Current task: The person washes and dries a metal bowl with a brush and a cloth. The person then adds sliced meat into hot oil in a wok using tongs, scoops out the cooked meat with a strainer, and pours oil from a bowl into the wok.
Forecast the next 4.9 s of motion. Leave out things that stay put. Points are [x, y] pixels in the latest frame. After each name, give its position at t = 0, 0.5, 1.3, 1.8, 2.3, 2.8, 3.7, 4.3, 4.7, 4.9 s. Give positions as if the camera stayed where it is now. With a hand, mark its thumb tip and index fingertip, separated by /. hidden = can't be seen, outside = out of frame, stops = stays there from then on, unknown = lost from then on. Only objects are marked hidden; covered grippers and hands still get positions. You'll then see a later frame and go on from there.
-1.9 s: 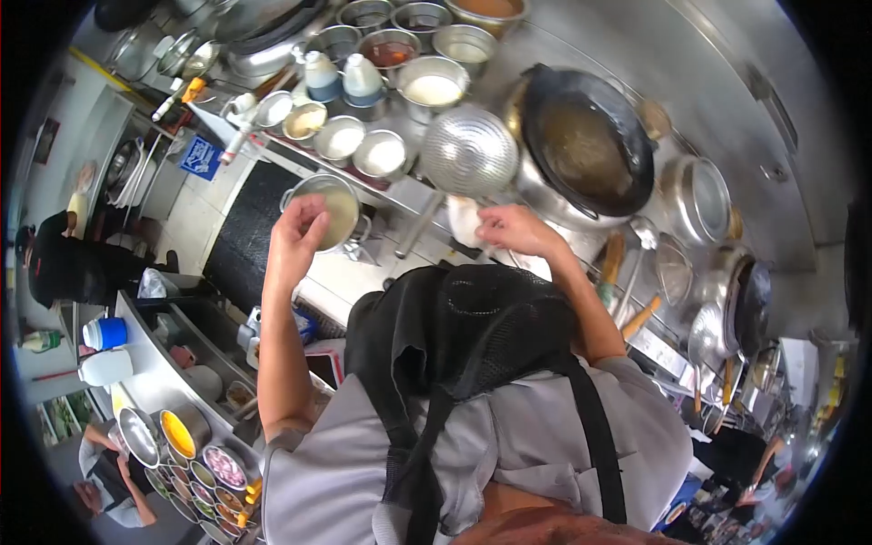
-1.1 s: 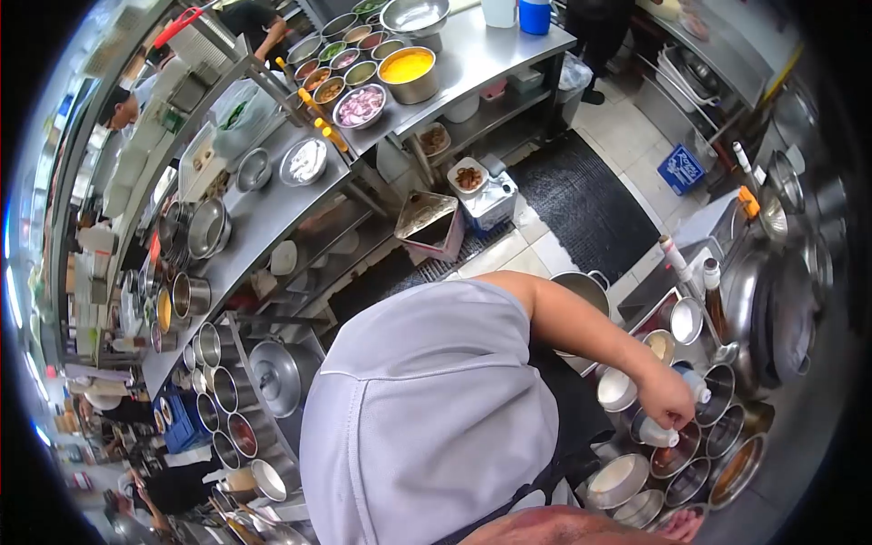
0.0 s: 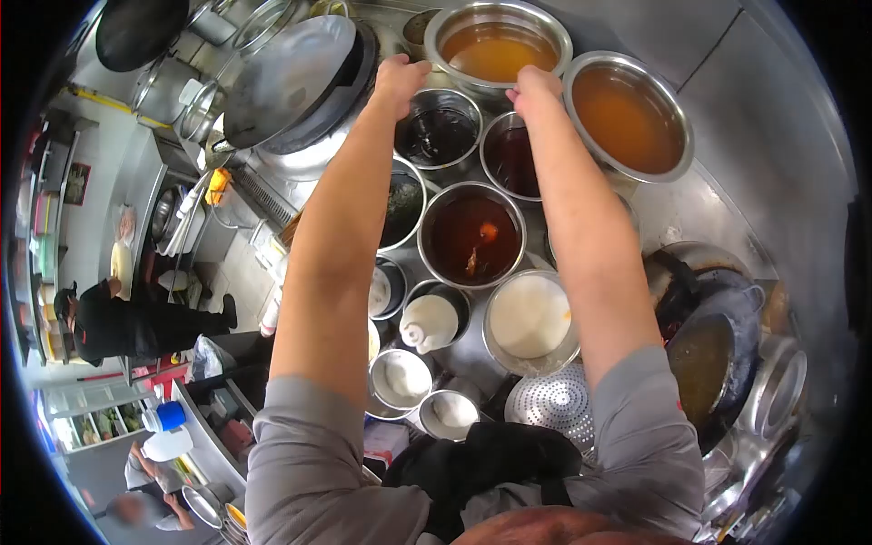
wide steel oil bowl: [497, 48] [501, 45] [495, 17] [650, 115] [711, 525] [722, 527] [733, 500] [744, 486] [752, 482] [756, 481]
left hand: [428, 65]/[412, 59] [442, 49]/[437, 46] [431, 31]/[417, 25] [522, 84]/[462, 42] [683, 533]/[681, 505] [695, 532]/[688, 524] [708, 514]/[701, 514] [714, 505]/[707, 509] [721, 502]/[714, 509] [725, 502]/[717, 508]
right hand: [522, 71]/[533, 75] [518, 73]/[532, 72] [535, 42]/[554, 45] [733, 193]/[750, 212] outside outside [756, 514]/[756, 516] [761, 506]/[762, 509] [768, 503]/[769, 505] [771, 502]/[772, 504]

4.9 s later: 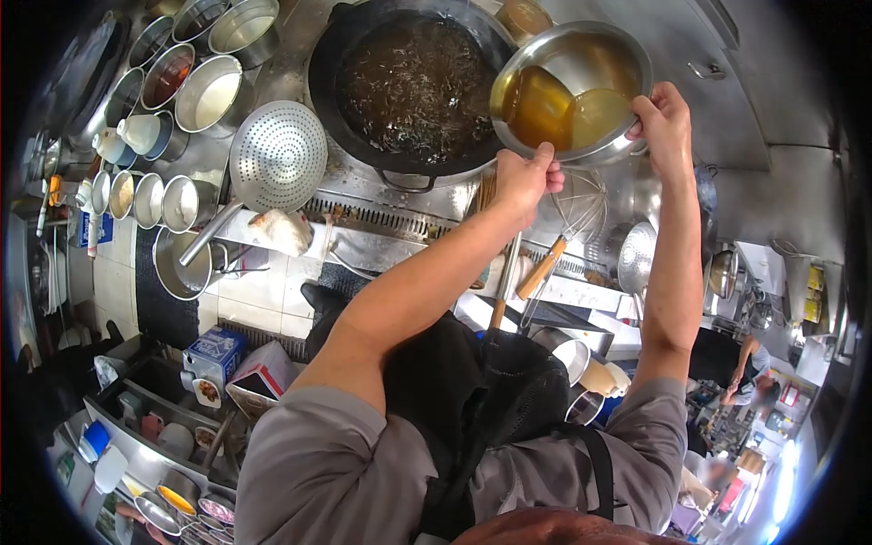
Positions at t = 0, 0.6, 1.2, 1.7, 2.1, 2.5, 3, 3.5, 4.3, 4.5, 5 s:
wide steel oil bowl: [571, 93] [577, 88] [577, 84] [553, 51] outside outside outside outside stops
left hand: [550, 143]/[551, 162] [555, 140]/[557, 157] [555, 135]/[556, 152] [533, 85]/[505, 93] outside outside outside outside outside outside outside
right hand: [636, 101]/[644, 104] [640, 94]/[650, 100] [641, 90]/[651, 96] [639, 84]/[643, 86] outside outside outside outside unknown

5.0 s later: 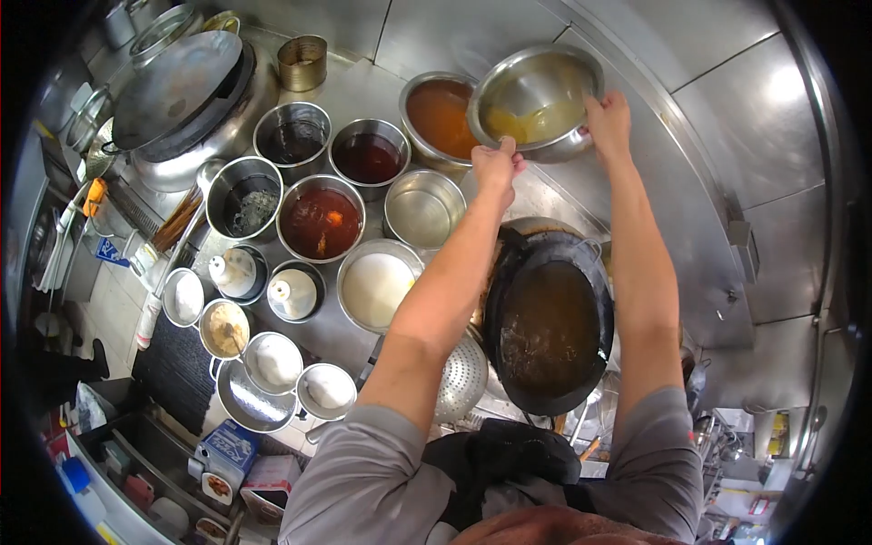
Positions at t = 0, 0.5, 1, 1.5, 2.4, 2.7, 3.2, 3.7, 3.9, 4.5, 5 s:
wide steel oil bowl: [535, 102] [533, 149] [463, 461] [427, 526] outside outside outside [299, 530] [283, 523] [267, 525] [272, 522]
left hand: [510, 137]/[504, 147] [513, 213]/[490, 198] outside outside outside outside outside outside [305, 540]/[306, 540] [295, 536]/[291, 533] outside
right hand: [587, 101]/[595, 104] [580, 228]/[586, 232] [540, 459]/[542, 451] [485, 513]/[488, 506] outside outside/[437, 542] outside [304, 539]/[305, 535] [276, 532]/[274, 528] outside outside

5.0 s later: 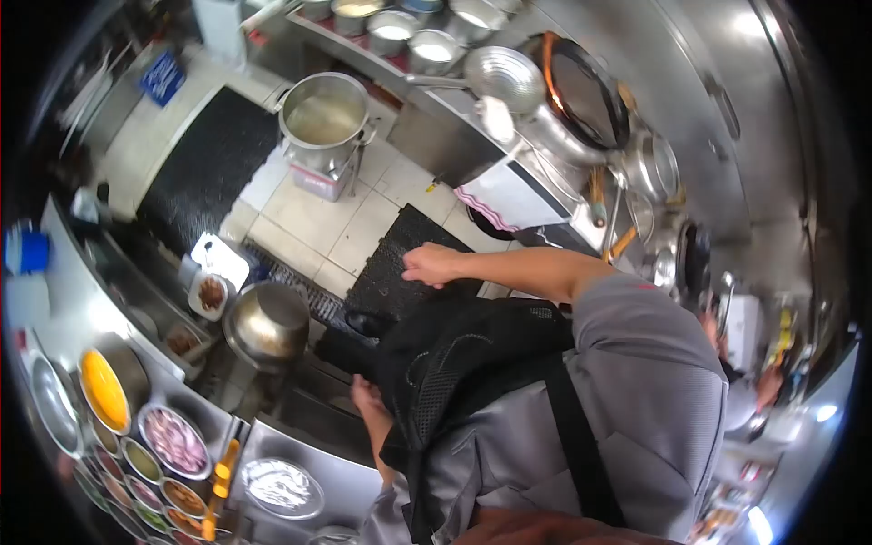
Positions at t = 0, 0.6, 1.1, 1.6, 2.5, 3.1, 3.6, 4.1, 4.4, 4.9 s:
wire spider strainer with wooden handle: [650, 213] [650, 213] [656, 216] [669, 218] [568, 47] [590, 74] [591, 71] [586, 82] [579, 83] [569, 85]
fine mesh skimmer with metal handle: [653, 211] [653, 211] [650, 213] [654, 211] [654, 101] [601, 92] [600, 90] [634, 88] [628, 101] [608, 113]
left hand: [353, 374]/[362, 381] [519, 184]/[509, 177] [635, 248]/[637, 230] [643, 238]/[649, 220] [578, 141]/[572, 141] [594, 160]/[587, 164] [594, 165]/[583, 165] [586, 172]/[579, 176] [582, 171]/[574, 176] [574, 172]/[567, 179]
right hand: [409, 277]/[420, 277] [638, 255]/[641, 251] [612, 275]/[628, 262] [629, 266]/[639, 262] [669, 178]/[662, 181] [635, 160]/[635, 168] [631, 160]/[627, 169] [650, 162]/[645, 170] [660, 171]/[658, 177] [651, 182]/[653, 191]

